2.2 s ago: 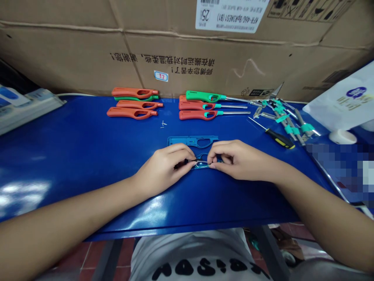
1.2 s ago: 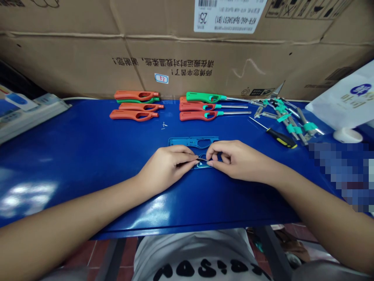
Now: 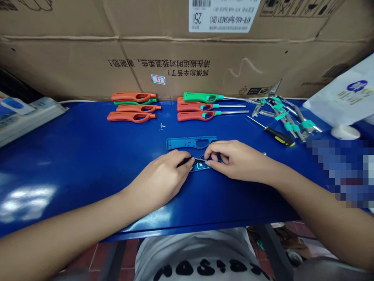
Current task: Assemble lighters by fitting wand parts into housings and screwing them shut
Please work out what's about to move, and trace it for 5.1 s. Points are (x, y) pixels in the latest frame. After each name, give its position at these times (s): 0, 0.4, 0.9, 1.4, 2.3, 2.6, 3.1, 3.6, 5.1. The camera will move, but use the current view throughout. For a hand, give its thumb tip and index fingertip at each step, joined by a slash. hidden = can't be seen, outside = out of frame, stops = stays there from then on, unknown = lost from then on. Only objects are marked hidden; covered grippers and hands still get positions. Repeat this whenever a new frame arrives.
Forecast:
blue lighter housing with metal wand: (199, 164) (199, 164) (199, 163) (200, 163) (201, 164) (201, 162) (200, 159) stops
left hand: (192, 168)/(194, 163) (192, 172)/(194, 164) (189, 171)/(203, 168) (189, 172)/(201, 168) (195, 177)/(202, 169) (194, 175)/(201, 169) (189, 169)/(196, 166) (186, 165)/(196, 162) (189, 164)/(197, 157)
right hand: (209, 163)/(207, 163) (211, 163)/(208, 165) (215, 170)/(213, 171) (218, 166)/(212, 167) (207, 159)/(207, 161) (207, 156)/(205, 158) (286, 115)/(282, 108) (279, 114)/(285, 114) (227, 142)/(230, 142)

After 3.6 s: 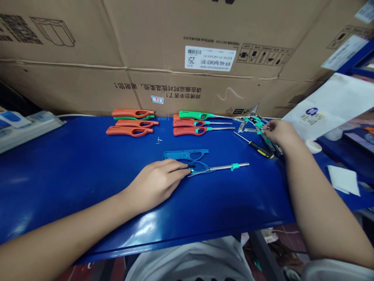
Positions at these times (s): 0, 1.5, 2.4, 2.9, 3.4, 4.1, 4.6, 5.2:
blue lighter housing with metal wand: (195, 168) (194, 167) (193, 174) (193, 175) (192, 175) (192, 174) (193, 175) (191, 179)
teal plastic trigger: hidden (214, 151) (197, 174) (196, 174) (197, 174) (198, 174) (197, 175) (194, 180)
left hand: (182, 176)/(191, 173) (184, 176)/(192, 168) (187, 183)/(194, 173) (187, 183)/(193, 174) (187, 183)/(197, 171) (187, 184)/(201, 177) (184, 187)/(199, 177) (194, 186)/(196, 173)
right hand: (259, 131)/(264, 131) (218, 154)/(221, 155) (205, 175)/(206, 179) (204, 176)/(207, 181) (204, 177)/(207, 181) (199, 180)/(205, 178) (198, 178)/(207, 175) (201, 183)/(196, 174)

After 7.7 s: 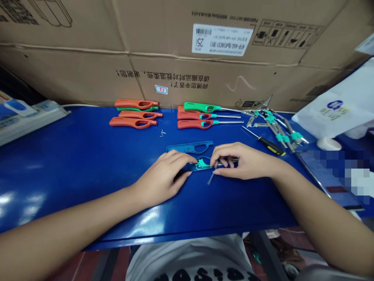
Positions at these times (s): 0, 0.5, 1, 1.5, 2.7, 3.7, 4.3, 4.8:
clear gas cartridge with teal lever: hidden hidden hidden hidden (213, 151) (191, 168) stops
left hand: (189, 172)/(197, 165) (188, 174)/(200, 169) (186, 171)/(199, 169) (187, 171)/(200, 168) (193, 172)/(195, 154) (195, 174)/(201, 165) stops
right hand: (217, 174)/(213, 170) (235, 133)/(228, 129) (264, 129)/(257, 126) (263, 129)/(259, 125) (206, 159)/(211, 151) (205, 163)/(202, 161) (200, 165)/(200, 168) (200, 166)/(199, 168)

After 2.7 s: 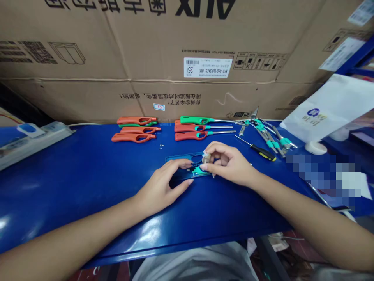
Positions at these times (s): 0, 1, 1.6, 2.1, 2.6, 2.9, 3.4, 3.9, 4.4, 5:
clear gas cartridge with teal lever: (207, 160) (188, 177) (187, 180) (187, 179) (184, 176) (185, 174) (184, 175) (184, 174) (184, 176) (185, 178)
left hand: (191, 181)/(192, 164) (192, 182)/(198, 174) (192, 182)/(198, 175) (193, 184)/(197, 176) (190, 179)/(191, 172) (191, 180)/(191, 170) (190, 176)/(191, 171) (189, 178)/(190, 170) (189, 179)/(191, 172) (190, 181)/(193, 173)
right hand: (202, 168)/(206, 161) (200, 172)/(198, 170) (196, 174)/(197, 177) (197, 175)/(196, 177) (201, 176)/(196, 171) (201, 178)/(198, 175) (200, 176)/(202, 175) (197, 173)/(199, 173) (197, 175)/(200, 175) (197, 176)/(200, 177)

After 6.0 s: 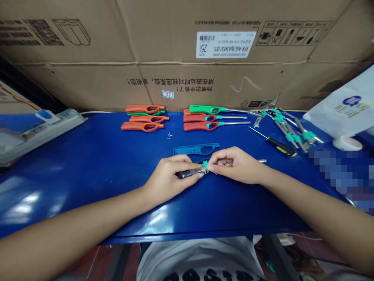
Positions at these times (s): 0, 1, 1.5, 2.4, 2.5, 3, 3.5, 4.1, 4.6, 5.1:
left hand: (200, 174)/(205, 168) (200, 173)/(204, 168) (201, 175)/(206, 170) (201, 176)/(205, 170) (201, 175)/(205, 169) (199, 175)/(204, 167) (199, 173)/(203, 166) (192, 173)/(194, 170) (193, 169)/(195, 169) (195, 171)/(204, 167)
right hand: (207, 169)/(210, 173) (206, 166)/(210, 164) (205, 170)/(210, 167) (208, 167)/(211, 167) (207, 167)/(211, 167) (207, 167)/(210, 168) (207, 166)/(209, 166) (210, 156)/(207, 154) (212, 162)/(210, 161) (219, 165)/(218, 165)

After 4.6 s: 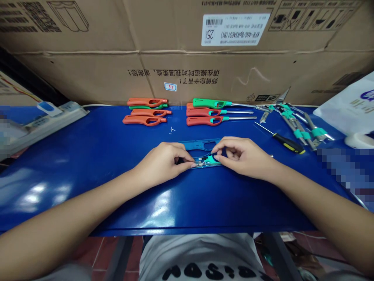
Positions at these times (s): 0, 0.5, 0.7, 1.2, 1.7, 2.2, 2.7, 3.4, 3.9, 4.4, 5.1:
blue housing cover half: (199, 145) (199, 145) (199, 145) (199, 145) (199, 145) (199, 145) (199, 145) (199, 145) (199, 145) (211, 133) (205, 156)
left hand: (195, 164)/(197, 164) (197, 167)/(207, 163) (197, 168)/(209, 165) (197, 168)/(210, 165) (196, 169)/(209, 167) (195, 172)/(209, 170) (195, 171)/(209, 170) (194, 173)/(210, 170) (196, 171)/(209, 169) (197, 164)/(208, 155) (190, 162)/(201, 152)
right hand: (215, 158)/(213, 156) (223, 161)/(221, 161) (222, 161)/(221, 163) (225, 164)/(220, 164) (223, 166)/(220, 170) unknown

